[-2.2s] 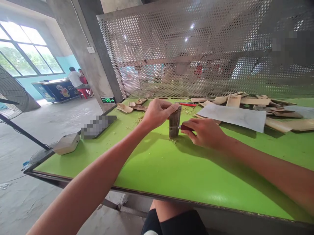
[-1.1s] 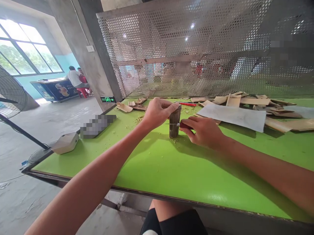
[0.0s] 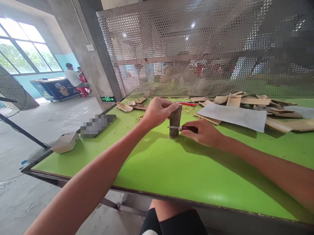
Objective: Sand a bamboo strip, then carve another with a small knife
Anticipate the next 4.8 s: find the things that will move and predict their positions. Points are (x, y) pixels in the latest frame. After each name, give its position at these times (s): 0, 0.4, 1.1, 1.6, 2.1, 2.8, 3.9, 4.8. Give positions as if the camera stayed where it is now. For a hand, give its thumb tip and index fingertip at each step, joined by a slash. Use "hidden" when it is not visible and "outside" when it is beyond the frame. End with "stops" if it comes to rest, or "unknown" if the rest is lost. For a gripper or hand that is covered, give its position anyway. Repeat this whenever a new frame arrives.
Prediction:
small knife with red-brown handle: (184, 129) (186, 122) (186, 120) (186, 118) (186, 124) (187, 122) (185, 122) (185, 118)
right hand: (182, 132)/(186, 136) (184, 126)/(185, 126) (185, 125)/(185, 123) (185, 124)/(186, 123) (185, 127)/(186, 126) (186, 125)/(186, 124) (184, 125)/(185, 124) (183, 125)/(184, 124)

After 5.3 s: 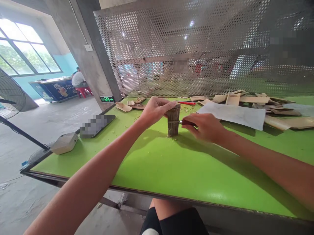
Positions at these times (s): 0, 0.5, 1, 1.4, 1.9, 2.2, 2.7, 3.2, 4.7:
small knife with red-brown handle: (184, 122) (183, 130) (183, 129) (184, 117) (185, 118) (184, 125) (186, 119) (188, 116) (183, 128)

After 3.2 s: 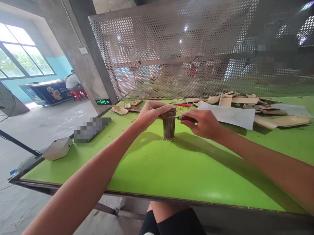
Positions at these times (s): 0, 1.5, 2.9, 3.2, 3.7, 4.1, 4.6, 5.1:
small knife with red-brown handle: (183, 117) (179, 129) (178, 126) (176, 129) (176, 133) (175, 126) (176, 126) (177, 123)
right hand: (181, 126)/(181, 124) (178, 131)/(180, 130) (176, 131)/(178, 130) (174, 131)/(178, 131) (175, 132)/(178, 131) (174, 131)/(178, 129) (175, 131)/(178, 130) (176, 128)/(178, 127)

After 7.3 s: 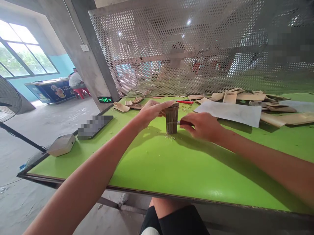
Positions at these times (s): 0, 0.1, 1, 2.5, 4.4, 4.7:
small knife with red-brown handle: (182, 123) (180, 129) (182, 120) (182, 127) (183, 114) (182, 115)
left hand: (174, 102)/(172, 113) (174, 101)/(172, 113) (174, 101)/(173, 113) (167, 99)/(168, 106) (168, 102)/(168, 110) (167, 101)/(165, 109)
right hand: (180, 127)/(182, 127) (180, 128)/(182, 128) (182, 127)/(182, 126) (182, 130)/(181, 129) (181, 118)/(183, 120) (181, 119)/(184, 121)

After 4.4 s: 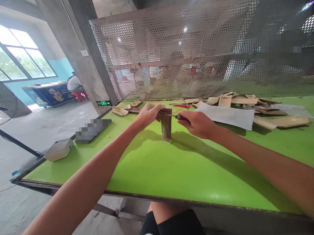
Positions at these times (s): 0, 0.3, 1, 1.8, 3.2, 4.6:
small knife with red-brown handle: (180, 117) (180, 118) (179, 117) (178, 116) (180, 116) (207, 100)
left hand: (165, 106)/(165, 113) (165, 105)/(163, 112) (169, 99)/(168, 111) (183, 115)/(169, 114) (185, 115)/(171, 119) (184, 112)/(169, 116)
right hand: (178, 121)/(180, 123) (178, 122)/(181, 124) (177, 121)/(175, 118) (177, 118)/(176, 115) (178, 118)/(176, 114) (202, 98)/(202, 100)

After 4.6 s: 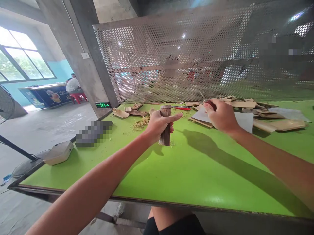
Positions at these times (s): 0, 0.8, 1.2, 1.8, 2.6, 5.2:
dark brown bamboo piece: (165, 126) (173, 129) (172, 131) (170, 130) (175, 128) (173, 124)
small knife with red-brown handle: (208, 102) (196, 109) (210, 101) (199, 107) (198, 108) (180, 120)
left hand: (186, 114)/(171, 119) (193, 129)/(182, 125) (189, 131)/(177, 129) (176, 125)/(181, 118) (180, 110)/(181, 110) (174, 101)/(171, 111)
right hand: (204, 101)/(203, 103) (183, 117)/(187, 122) (192, 107)/(197, 111) (189, 116)/(191, 116) (189, 111)/(191, 110) (180, 124)/(180, 122)

